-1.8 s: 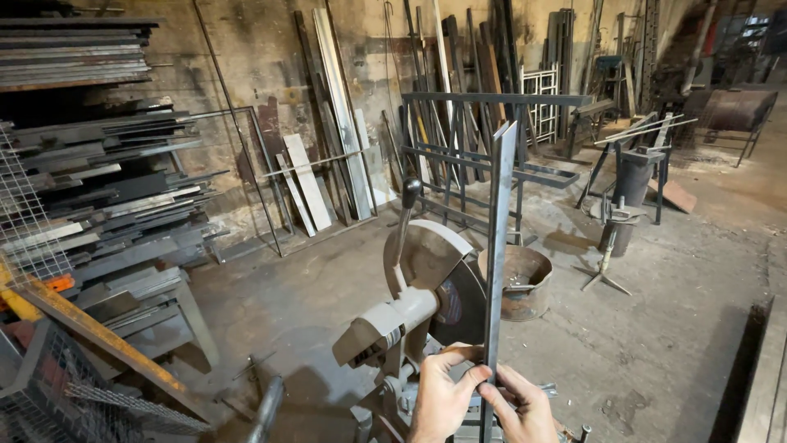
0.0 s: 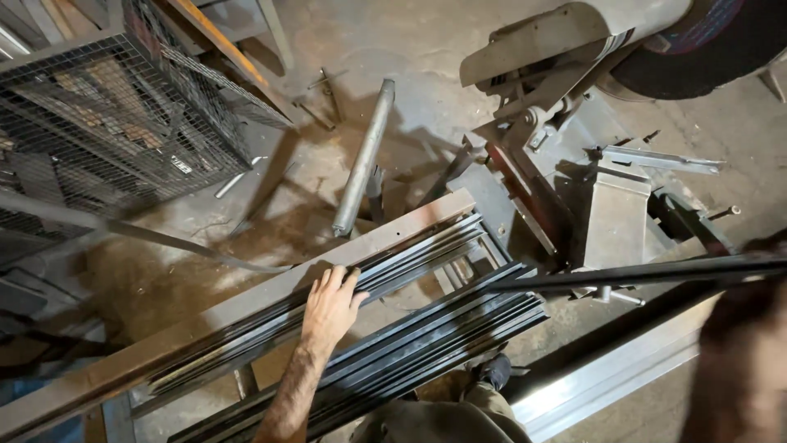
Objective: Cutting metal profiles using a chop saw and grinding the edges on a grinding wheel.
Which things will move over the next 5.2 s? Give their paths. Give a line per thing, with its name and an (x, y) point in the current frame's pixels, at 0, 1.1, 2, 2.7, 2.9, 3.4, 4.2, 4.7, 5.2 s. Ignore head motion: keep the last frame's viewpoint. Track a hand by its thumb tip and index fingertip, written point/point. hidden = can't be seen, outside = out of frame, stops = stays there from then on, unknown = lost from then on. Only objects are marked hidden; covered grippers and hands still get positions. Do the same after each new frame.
dark steel angle profile: (652, 274) (349, 335) (330, 324) (331, 318) (354, 317) stops
dark steel angle profile: hidden hidden hidden hidden hidden (328, 287) (337, 270) (321, 279) (326, 272)
left hand: (365, 293)/(354, 271) (277, 376)/(268, 370) (283, 363)/(271, 347) (306, 338)/(293, 303) (333, 307)/(323, 283) (331, 287)/(329, 284) (318, 269)/(306, 272) (306, 277)/(293, 287) (313, 265)/(301, 274)
right hand: outside (363, 316)/(347, 321) (356, 289)/(335, 307) (381, 296)/(366, 304) (414, 300)/(394, 305) (498, 307)/(473, 316) (433, 277)/(429, 262) (416, 261)/(418, 250) (406, 262)/(405, 246)

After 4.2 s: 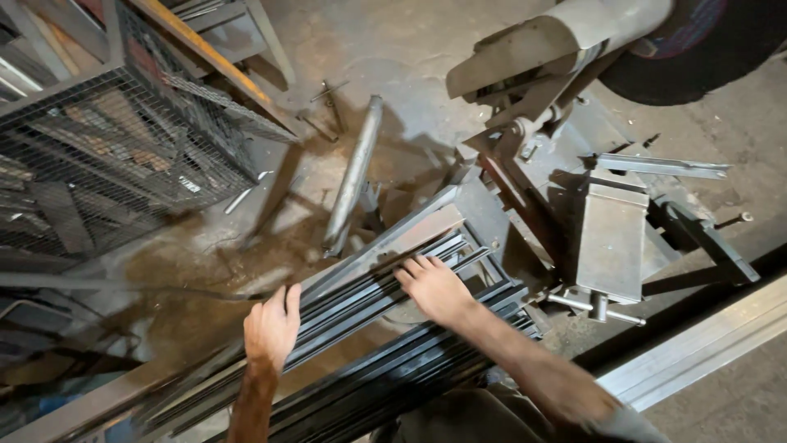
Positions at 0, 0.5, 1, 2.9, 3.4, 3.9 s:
dark steel angle profile: (314, 289) (301, 298) (306, 291) (785, 381) outside hidden
left hand: (295, 289)/(286, 292) (282, 296)/(272, 307) (289, 285)/(281, 293) (622, 381)/(610, 361) (772, 369)/(750, 366) (520, 358)/(516, 341)
right hand: (410, 293)/(406, 278) (399, 276)/(401, 265) (388, 278)/(387, 261) unknown

